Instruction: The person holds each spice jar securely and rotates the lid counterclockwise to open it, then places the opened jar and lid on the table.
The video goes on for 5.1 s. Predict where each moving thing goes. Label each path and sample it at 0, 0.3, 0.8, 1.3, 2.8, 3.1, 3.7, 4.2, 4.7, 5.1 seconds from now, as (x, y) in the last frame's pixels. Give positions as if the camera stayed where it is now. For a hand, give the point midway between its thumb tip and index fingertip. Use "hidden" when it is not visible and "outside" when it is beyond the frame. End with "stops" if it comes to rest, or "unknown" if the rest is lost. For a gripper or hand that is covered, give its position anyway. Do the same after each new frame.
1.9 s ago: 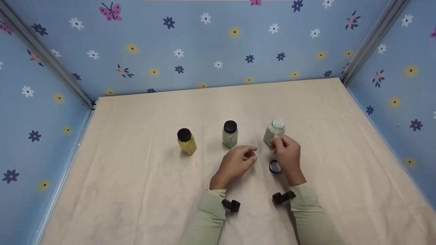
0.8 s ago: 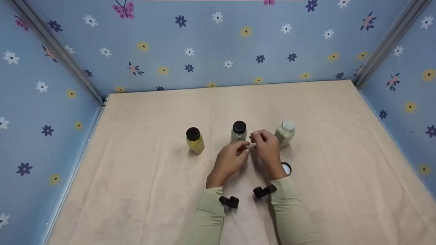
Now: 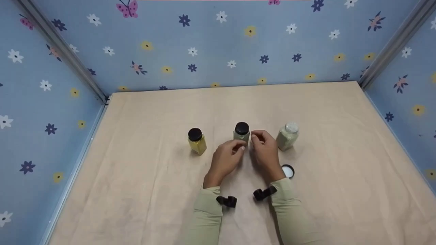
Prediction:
left hand: (240, 142) (238, 141) (232, 138) (228, 133) (234, 124) (235, 123) (236, 124) (234, 126) stops

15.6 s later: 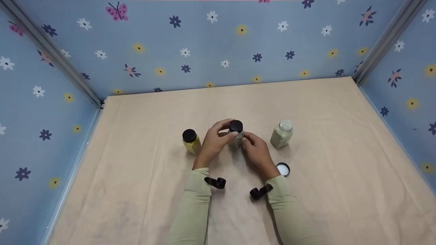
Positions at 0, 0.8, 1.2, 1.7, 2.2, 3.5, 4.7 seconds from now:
black screw lid with white liner: (236, 126) (228, 129) (227, 133) (227, 142) (226, 145) (233, 152) (238, 164)
left hand: (230, 123) (224, 126) (223, 131) (223, 140) (223, 142) (231, 149) (236, 159)

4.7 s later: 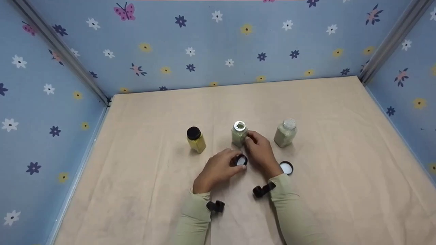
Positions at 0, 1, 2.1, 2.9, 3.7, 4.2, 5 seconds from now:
black screw lid with white liner: (241, 161) (247, 166) stops
left hand: (239, 157) (242, 163) (242, 165) (236, 154) (226, 147) (217, 141) (188, 136)
right hand: (241, 131) (241, 131) (240, 132) (242, 132) (239, 136) (235, 138) (229, 141)

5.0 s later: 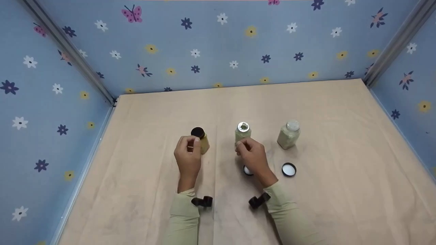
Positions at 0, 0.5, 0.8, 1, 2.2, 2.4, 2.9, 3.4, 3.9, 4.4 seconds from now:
right hand: (232, 142) (231, 143) (230, 144) (230, 144) (210, 139) (209, 137) (207, 127) (200, 127) (194, 129) (194, 129)

